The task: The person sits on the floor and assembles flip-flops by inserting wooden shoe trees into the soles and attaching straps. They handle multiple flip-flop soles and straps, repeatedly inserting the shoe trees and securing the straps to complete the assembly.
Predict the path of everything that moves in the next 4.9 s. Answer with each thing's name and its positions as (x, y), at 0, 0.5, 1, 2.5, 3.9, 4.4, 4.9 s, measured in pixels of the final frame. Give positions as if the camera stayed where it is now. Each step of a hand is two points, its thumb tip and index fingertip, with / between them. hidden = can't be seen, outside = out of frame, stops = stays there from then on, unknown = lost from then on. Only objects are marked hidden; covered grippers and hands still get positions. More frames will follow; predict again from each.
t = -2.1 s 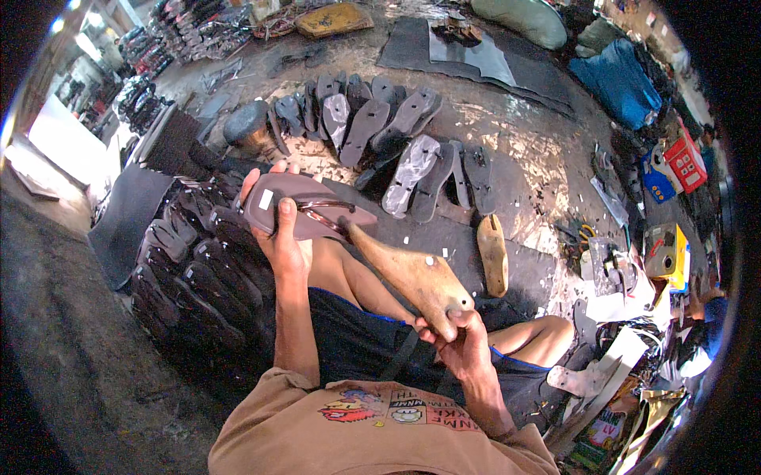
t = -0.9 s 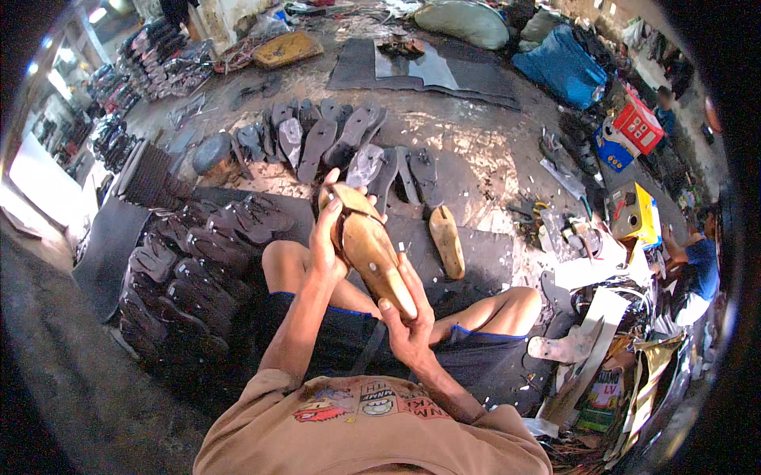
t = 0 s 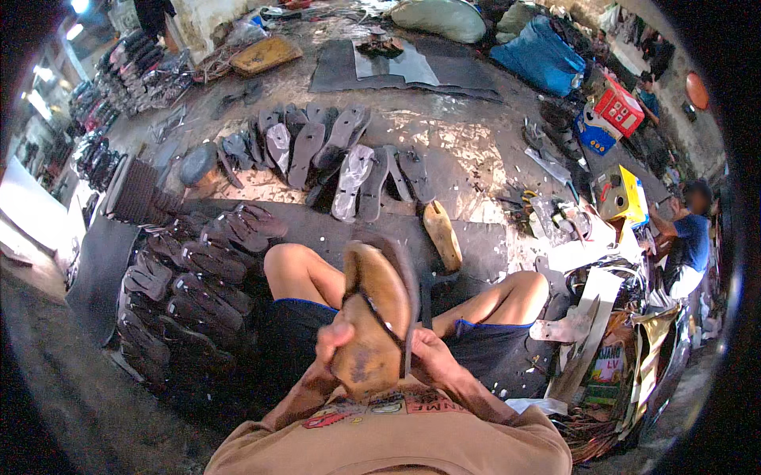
wooden shoe last: (373, 321) (401, 267) (373, 278) (410, 246) stops
brown flip-flop: (402, 297) (386, 249) (350, 248) (193, 276) (205, 274) stops
brown flip-flop: (352, 182) (352, 182) (352, 182) (352, 177) (435, 255) (431, 268) (358, 242)
left hand: (336, 319)/(376, 306) (393, 284)/(385, 261) (383, 292)/(402, 289) (220, 293)/(212, 296) (412, 279)/(411, 262) (409, 283)/(413, 268) (324, 204)/(332, 192)
right hand: (398, 340)/(380, 336) (374, 338)/(426, 264) (365, 341)/(399, 262) (338, 230)/(348, 205) (425, 279)/(425, 239) (426, 291)/(420, 264) (442, 250)/(460, 229)

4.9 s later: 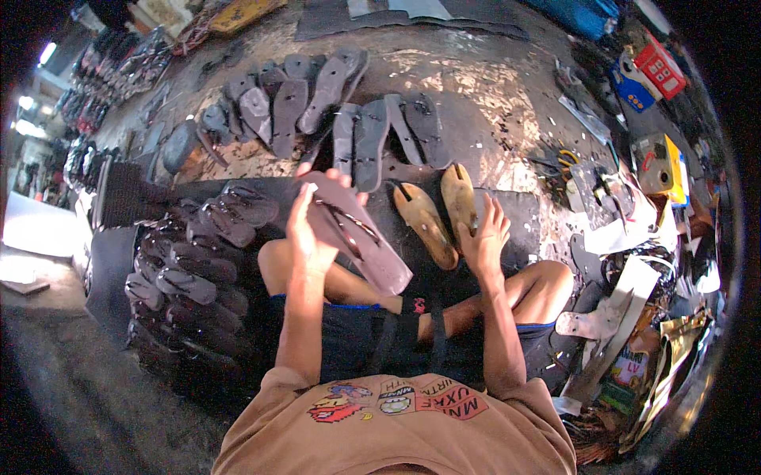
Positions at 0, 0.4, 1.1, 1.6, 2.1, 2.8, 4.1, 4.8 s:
wooden shoe last: (424, 223) (435, 228) (369, 259) (375, 273) (376, 264) (359, 272) (429, 283) (387, 239)
brown flip-flop: (353, 233) (311, 224) (303, 217) (321, 219) (329, 225) (365, 241) (391, 262) (364, 224)
left hand: (304, 186)/(315, 167) (271, 197)/(254, 178) (293, 192)/(279, 167) (317, 187)/(306, 170) (344, 206)/(328, 176) (332, 256)/(364, 249) (378, 286)/(387, 287) (351, 250)/(393, 238)
right hand: (466, 222)/(489, 197) (445, 253)/(447, 228) (408, 303)/(410, 260) (402, 324)/(411, 282) (393, 315)/(409, 275) (405, 309)/(400, 294) (444, 324)/(406, 297) (385, 315)/(430, 241)

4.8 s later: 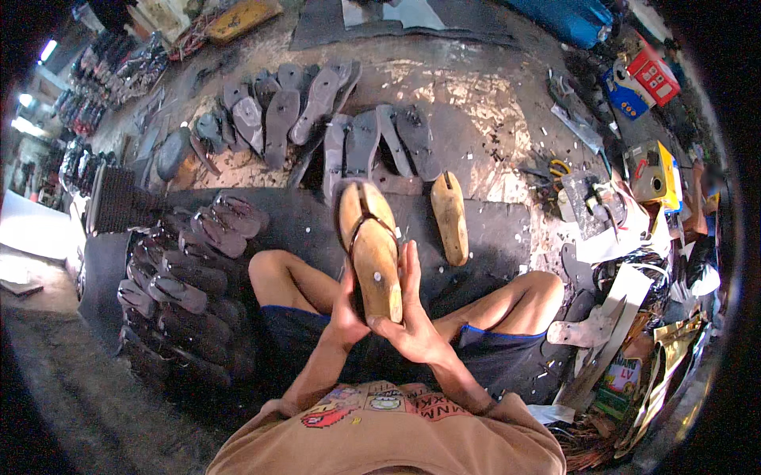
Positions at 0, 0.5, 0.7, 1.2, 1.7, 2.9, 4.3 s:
wooden shoe last: (371, 252) (386, 230) (386, 230) (386, 230) (386, 230) (416, 234) (354, 265)
brown flip-flop: (348, 237) (358, 267) (400, 299) (226, 406) hidden hidden hidden
brown flip-flop: (361, 145) (361, 145) (361, 145) (342, 166) (348, 271) (342, 258) (334, 247)
left hand: (337, 262)/(378, 250) (345, 289)/(393, 285) (404, 344)/(417, 324) (225, 416)/(222, 420) (336, 290)/(312, 254) (300, 216)/(309, 191) (322, 255)/(348, 242)
right hand: (371, 326)/(414, 253) (406, 266)/(431, 210) (377, 278)/(371, 214) (380, 170)/(372, 158) (407, 286)/(410, 270) (429, 247)/(449, 220) (366, 317)/(378, 282)

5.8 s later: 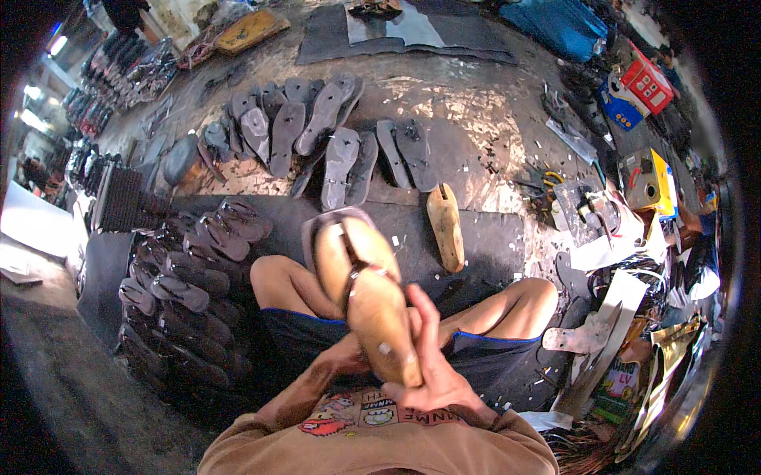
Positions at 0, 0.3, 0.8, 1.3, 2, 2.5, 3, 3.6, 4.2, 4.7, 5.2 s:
wooden shoe last: (371, 303) (377, 269) (415, 253) (409, 241) (409, 241) (409, 241) (409, 241) (409, 241) (409, 257) (357, 281) (358, 266)
brown flip-flop: (333, 267) (355, 242) (343, 255) (349, 286) hidden hidden hidden hidden hidden hidden hidden
brown flip-flop: (392, 153) (392, 153) (392, 153) (392, 153) (407, 166) (387, 274) (407, 296) (407, 307) (306, 247) (294, 232) (317, 233)
left hand: (377, 321)/(394, 329) (346, 280)/(391, 272) (322, 270)/(360, 262) (340, 327)/(331, 312) (205, 339)/(196, 329) (374, 283)/(373, 266) (400, 321)/(389, 312) (388, 304)/(388, 284) (265, 221)/(250, 199) (278, 218)/(266, 193) (317, 217)/(318, 195)
right hand: (383, 380)/(404, 290) (372, 339)/(411, 261) (408, 284)/(426, 242) (392, 247)/(384, 198) (440, 229)/(436, 209) (428, 300)/(435, 267) (436, 317)/(435, 286) (416, 312)/(418, 277) (429, 284)/(429, 256) (393, 324)/(397, 286) (376, 306)/(387, 274)

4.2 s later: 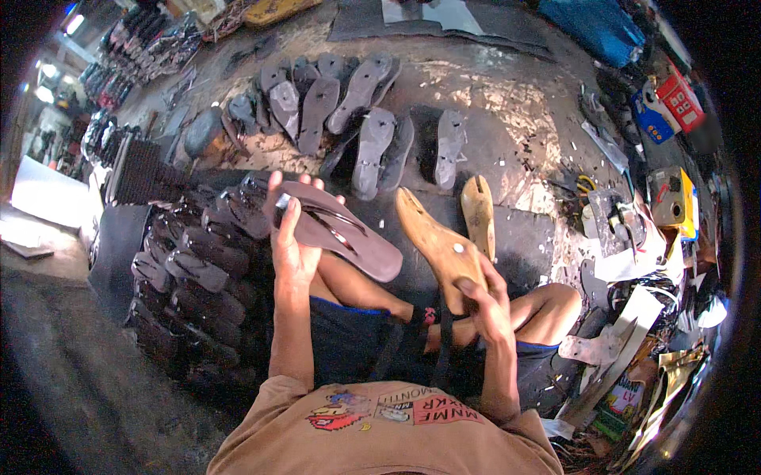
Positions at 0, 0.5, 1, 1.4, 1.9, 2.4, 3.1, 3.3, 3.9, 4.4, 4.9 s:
wooden shoe last: (442, 249) (389, 273) (391, 256) (370, 276) (415, 309) (442, 277) (407, 252) (408, 293) (446, 225) stops
brown flip-flop: (334, 229) (323, 214) (346, 216) (382, 251) (442, 275) (407, 251) (382, 225) (341, 229) (426, 276) (209, 361) hidden
brown flip-flop: (449, 148) (449, 148) (449, 148) (449, 148) (449, 148) (449, 148) (449, 148) (449, 148) (449, 148) (446, 153) (423, 273)
left hand: (294, 201)/(279, 176) (311, 200)/(298, 171) (352, 201)/(353, 177) (349, 253)/(383, 252) (403, 325)/(416, 270) (403, 282)/(408, 283) (375, 248)/(412, 244) (340, 229)/(374, 230) (413, 329)/(415, 304) (210, 371)/(201, 376) (410, 291)/(400, 261)
right hand: (461, 281)/(462, 250) (424, 321)/(432, 282) (407, 300)/(422, 267) (426, 298)/(416, 285) (422, 313)/(409, 297) (434, 341)/(458, 275) (404, 308)/(452, 243) (414, 316)/(451, 252) (406, 254)/(411, 189) (457, 159)/(471, 152) (444, 283)/(449, 251)

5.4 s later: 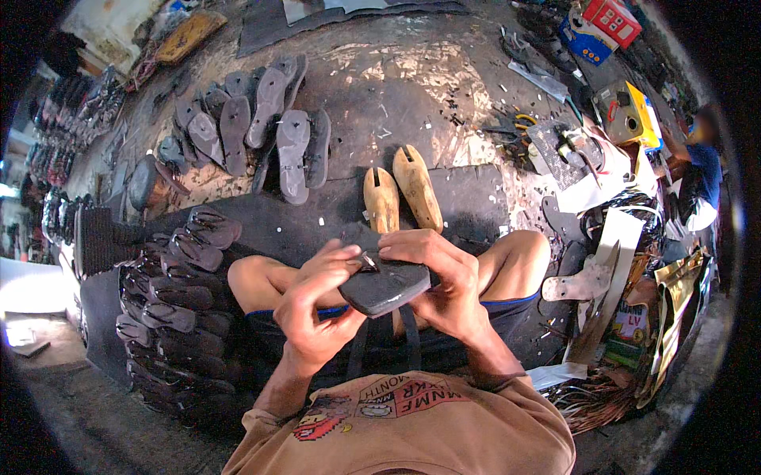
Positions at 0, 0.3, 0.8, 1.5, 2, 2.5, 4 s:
wooden shoe last: (380, 199) (380, 199) (387, 211) (325, 272) (323, 246) (328, 283) (343, 268)
brown flip-flop: (383, 278) (391, 280) (295, 240) (245, 236) (271, 227) (340, 255) (298, 244)
left hand: (371, 290)/(351, 271) (371, 296)/(368, 276) (237, 212)/(238, 184) (225, 227)/(204, 205) (275, 210)/(263, 186) (289, 274)/(325, 260) (366, 311)/(395, 283)
right hand: (393, 286)/(389, 254) (397, 291)/(396, 265) (390, 233)/(403, 199) (372, 297)/(363, 262) (352, 285)/(350, 248) (376, 269)/(367, 279) (353, 351)/(372, 250)

